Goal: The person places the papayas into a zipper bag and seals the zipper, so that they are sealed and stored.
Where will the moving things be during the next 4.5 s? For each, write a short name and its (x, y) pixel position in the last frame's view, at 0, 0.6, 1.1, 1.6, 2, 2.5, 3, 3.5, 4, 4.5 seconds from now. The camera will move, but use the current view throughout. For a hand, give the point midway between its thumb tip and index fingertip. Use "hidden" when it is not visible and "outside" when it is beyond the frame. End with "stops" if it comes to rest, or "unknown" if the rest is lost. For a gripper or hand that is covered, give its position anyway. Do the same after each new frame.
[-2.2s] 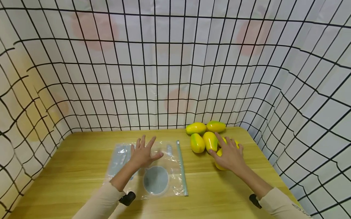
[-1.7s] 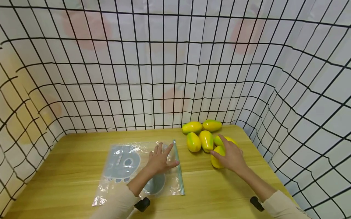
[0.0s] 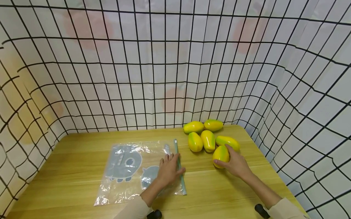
clear zipper bag with blue print: (142, 171) (142, 172) (140, 172) (140, 172) (139, 170) (138, 169) (136, 168) stops
yellow papaya: (221, 156) (220, 156) (220, 156) (221, 156) (221, 155) (219, 155) (209, 152) (195, 150) (186, 149) (179, 149)
left hand: (185, 160) (181, 160) (178, 159) (177, 155) (174, 153) (172, 152) (170, 152) (170, 151) (169, 152) (165, 150)
right hand: (222, 152) (223, 154) (222, 154) (223, 154) (224, 155) (223, 153) (214, 148) (203, 146) (194, 144) (188, 145)

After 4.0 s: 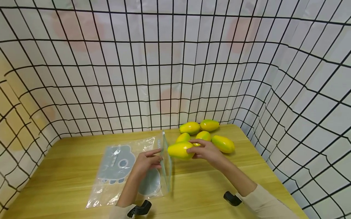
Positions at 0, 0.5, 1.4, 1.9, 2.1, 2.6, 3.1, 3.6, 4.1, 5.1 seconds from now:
yellow papaya: (181, 151) (174, 151) (173, 156) (171, 160) (169, 161) (168, 161) (166, 162) (164, 162) (163, 161) (159, 158)
left hand: (164, 153) (161, 152) (158, 152) (159, 153) (159, 152) (159, 151) (157, 151) (152, 153) (155, 154) (155, 153)
right hand: (190, 145) (183, 146) (182, 151) (176, 155) (174, 155) (173, 154) (171, 156) stops

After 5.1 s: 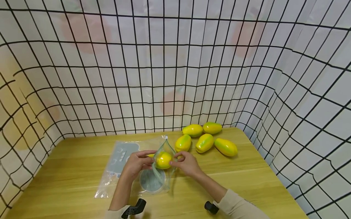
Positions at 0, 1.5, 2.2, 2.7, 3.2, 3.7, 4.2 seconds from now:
right hand: (174, 160) (164, 158) (186, 150) (208, 144) (226, 138) (234, 141) (234, 145)

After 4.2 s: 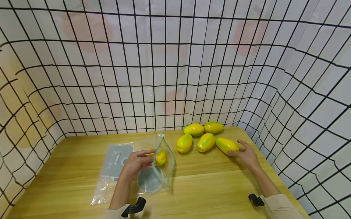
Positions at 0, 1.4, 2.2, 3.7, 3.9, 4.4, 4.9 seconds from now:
yellow papaya: (228, 147) (231, 142) (217, 132) (172, 165) (171, 167) (165, 170) (161, 171)
right hand: (235, 145) (238, 142) (225, 133) (180, 159) (178, 161) (172, 165) (168, 166)

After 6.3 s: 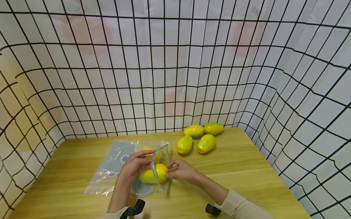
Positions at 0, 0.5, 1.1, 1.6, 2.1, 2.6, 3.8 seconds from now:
yellow papaya: (154, 174) (151, 176) (149, 178) stops
right hand: (169, 171) (166, 173) (164, 174) (172, 164) (191, 150) (208, 140) (210, 134)

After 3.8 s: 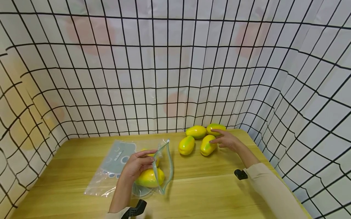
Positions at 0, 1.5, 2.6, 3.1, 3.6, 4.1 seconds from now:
yellow papaya: (208, 145) (208, 145) (183, 154) (173, 165) (170, 168) (168, 168)
right hand: (212, 135) (211, 138) (186, 146) (175, 156) (172, 159) (171, 159)

